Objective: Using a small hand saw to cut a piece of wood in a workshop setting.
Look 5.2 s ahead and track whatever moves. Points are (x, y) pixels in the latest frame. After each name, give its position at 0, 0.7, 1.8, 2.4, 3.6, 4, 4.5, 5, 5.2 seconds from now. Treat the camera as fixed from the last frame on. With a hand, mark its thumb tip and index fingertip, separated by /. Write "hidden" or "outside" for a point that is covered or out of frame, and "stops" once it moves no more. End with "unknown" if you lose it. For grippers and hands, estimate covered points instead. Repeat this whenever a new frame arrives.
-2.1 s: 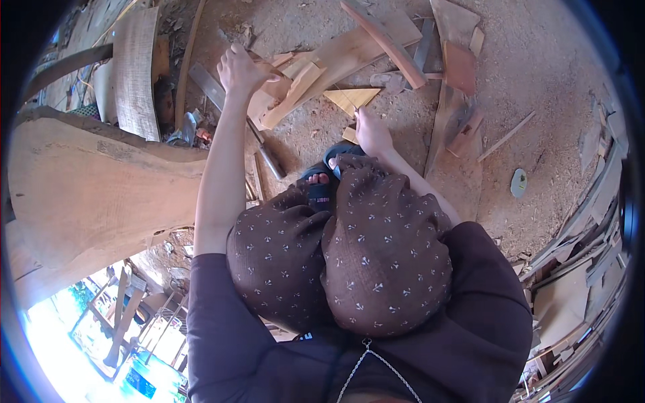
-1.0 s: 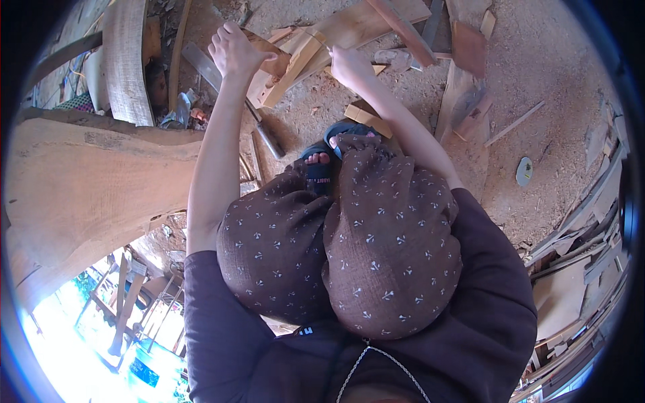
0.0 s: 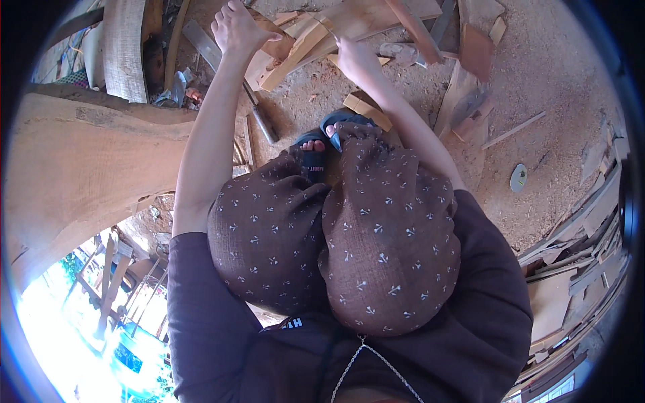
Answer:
small hand saw: (332, 33) (357, 66) (361, 62) (347, 45) (340, 46) (333, 39) (346, 69) (336, 42) (335, 43)
left hand: (278, 35)/(237, 6) (276, 34)/(239, 8) (264, 32)/(227, 7) (270, 33)/(236, 4) (273, 24)/(256, 5) (283, 35)/(269, 25) (289, 26)/(268, 13) (286, 23)/(263, 14) (282, 24)/(260, 10)
right hand: (342, 48)/(345, 46) (365, 82)/(368, 82) (372, 80)/(375, 79) (357, 58)/(359, 59) (347, 61)/(351, 64) (337, 53)/(342, 55) (351, 86)/(355, 87) (339, 55)/(344, 55) (342, 59)/(343, 56)

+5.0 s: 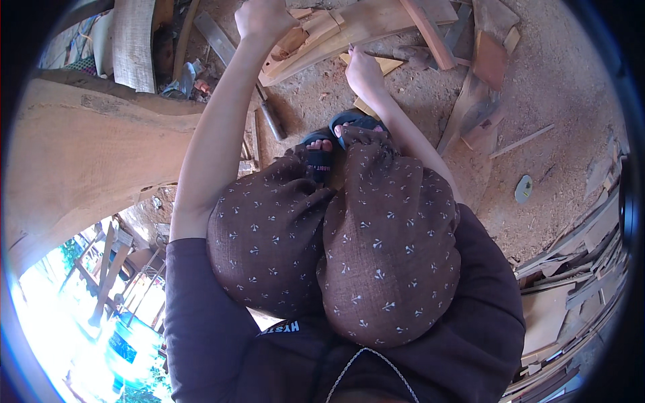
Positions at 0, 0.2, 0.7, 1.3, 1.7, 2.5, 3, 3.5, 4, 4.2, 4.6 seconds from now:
small hand saw: (349, 41) (348, 42) (356, 54) (348, 40) (363, 70) (342, 30) (352, 41) (347, 36) (348, 36) (348, 35) (358, 50)
left hand: (299, 19)/(276, 8) (296, 20)/(274, 5) (293, 19)/outside (292, 19)/(270, 2) (283, 18)/(261, 5) (287, 15)/outside (295, 16)/outside (290, 13)/outside (284, 14)/(263, 1) stops
right hand: (351, 55)/(356, 55) (354, 59)/(356, 56) (359, 68)/(366, 72) (354, 55)/(357, 57) (367, 87)/(370, 89) (347, 43)/(351, 46) (355, 56)/(359, 58) (351, 50)/(355, 53) (354, 49)/(359, 54) (355, 51)/(359, 54) (367, 65)/(370, 68)

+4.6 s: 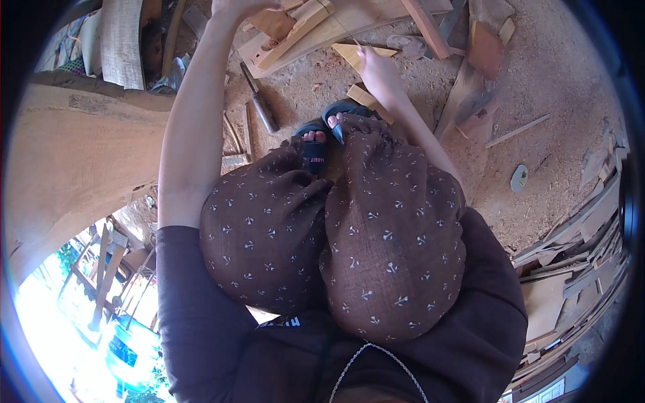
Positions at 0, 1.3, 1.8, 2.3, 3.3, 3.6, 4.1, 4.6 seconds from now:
small hand saw: (353, 39) (353, 35) (351, 38) (350, 40) (354, 50) (347, 26) (353, 33) (362, 43)
T-shaped joined wood piece: (283, 26) (282, 26) (276, 29) (274, 28) (275, 34) (279, 27) (312, 24) (314, 33)
left hand: (277, 6)/outside (279, 1)/outside (274, 8)/outside (271, 8)/outside (271, 8)/outside (277, 3)/outside (305, 27)/(294, 12) (323, 51)/(304, 41)
right hand: (362, 55)/(365, 58) (361, 52)/(364, 54) (359, 57)/(363, 60) (357, 56)/(362, 59) (360, 59)/(363, 63) (351, 37)/(355, 41) (367, 49)/(367, 53) (369, 58)/(371, 59)

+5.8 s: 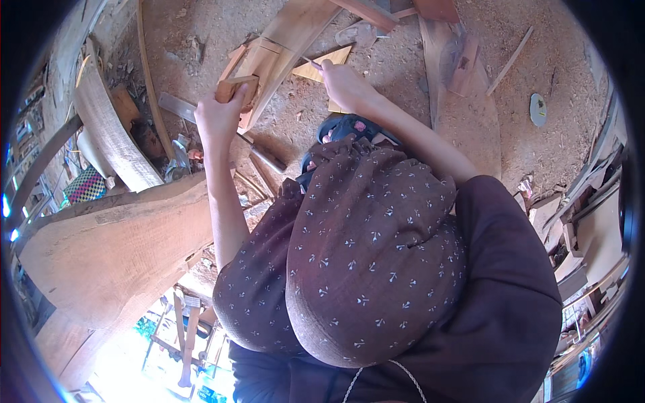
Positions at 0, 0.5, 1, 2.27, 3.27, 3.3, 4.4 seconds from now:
small hand saw: (311, 62) (309, 63) (306, 63) (288, 53) (291, 45) (292, 47) (286, 49)
left hand: (245, 87)/(230, 92) (227, 81)/(211, 93) (228, 82)/(209, 90) (236, 80)/(220, 83) (238, 76)/(227, 79) stops
right hand: (322, 75)/(328, 71) (329, 77)/(328, 71) (327, 75)/(326, 70) (310, 61)/(306, 56) (304, 54)/(305, 49) (307, 57)/(308, 51) (304, 60)/(303, 53)

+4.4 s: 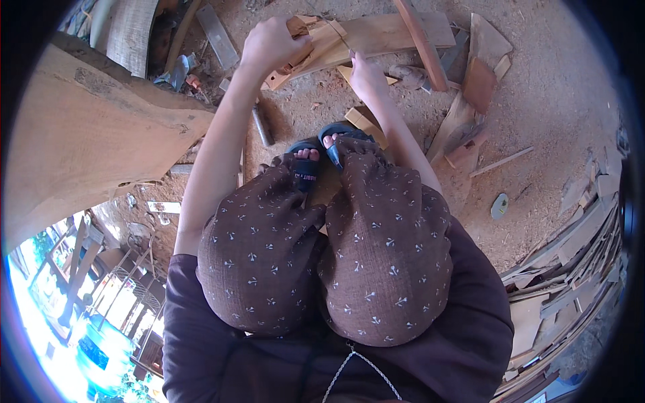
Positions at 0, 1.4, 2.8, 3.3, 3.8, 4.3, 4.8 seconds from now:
small hand saw: (348, 46) (368, 82) (350, 53) (351, 57) (350, 66) (349, 57) (358, 71)
left hand: (310, 40)/(295, 30) (312, 42)/(292, 32) (308, 39)/(289, 28) (293, 34)/(276, 29) (300, 35)/(284, 25) (307, 43)/(288, 28) (305, 47)/(289, 34)
right hand: (356, 64)/(357, 58) (374, 104)/(375, 98) (359, 75)/(358, 67) (363, 78)/(363, 74) (357, 86)/(360, 83) (356, 81)/(359, 77) (365, 86)/(368, 86)

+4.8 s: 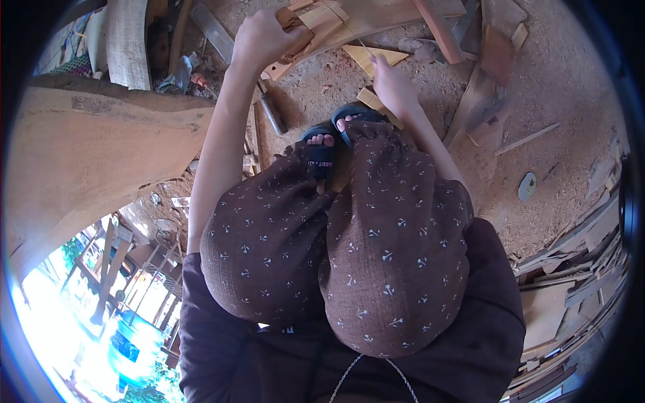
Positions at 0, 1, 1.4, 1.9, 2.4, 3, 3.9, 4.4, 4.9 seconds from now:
small hand saw: (367, 49) (350, 30) (361, 50) (363, 45) (364, 40) (360, 36) (359, 30) (356, 27) (361, 25)
T-shaped joined wood piece: (302, 38) (312, 36) (314, 32) (321, 31) (321, 28) (323, 26) (317, 27) (315, 28) (323, 26)
left hand: (304, 31)/(286, 20) (308, 4)/(289, 10) (298, 7)/(282, 15) (306, 9)/(290, 20) (308, 10)/(295, 17) (323, 16)/(296, 19) (303, 18)/(296, 21) (299, 16)/(294, 19) (306, 12)/(300, 16)
right hand: (377, 64)/(380, 64) (360, 46)/(362, 45) (369, 67)/(372, 65) (373, 62)/(375, 61) (371, 57)/(374, 55) (367, 53)/(371, 51) (368, 45)/(371, 44) (364, 41)/(366, 40) (365, 38)/(370, 40)

